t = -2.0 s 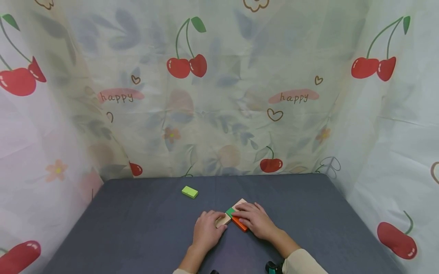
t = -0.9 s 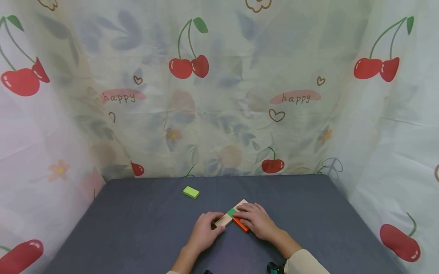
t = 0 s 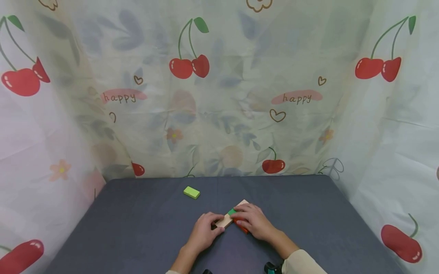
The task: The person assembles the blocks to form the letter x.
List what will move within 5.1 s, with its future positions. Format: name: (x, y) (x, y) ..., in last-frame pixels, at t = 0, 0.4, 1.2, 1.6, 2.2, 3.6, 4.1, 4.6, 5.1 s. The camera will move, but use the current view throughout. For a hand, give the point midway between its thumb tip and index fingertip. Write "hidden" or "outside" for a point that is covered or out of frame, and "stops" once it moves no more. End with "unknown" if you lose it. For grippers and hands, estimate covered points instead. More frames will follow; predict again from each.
left hand: (225, 220) (225, 220) (225, 220) (225, 219) (219, 214) (207, 199) (203, 197) stops

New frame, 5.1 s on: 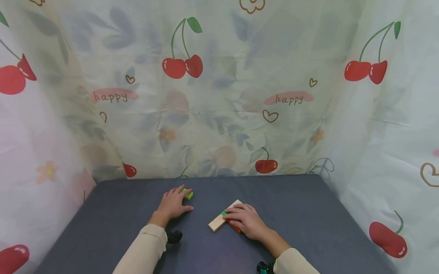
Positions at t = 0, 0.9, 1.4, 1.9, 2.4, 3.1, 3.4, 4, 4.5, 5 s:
lime green rectangular block: (187, 193) (186, 198) (185, 201) (184, 203) (183, 204) (182, 204) (181, 203) (185, 205) (190, 207) (197, 208)
left hand: (194, 196) (192, 198) (191, 200) (191, 201) (190, 202) (188, 202) (188, 202) (192, 204) (196, 206) (202, 206)

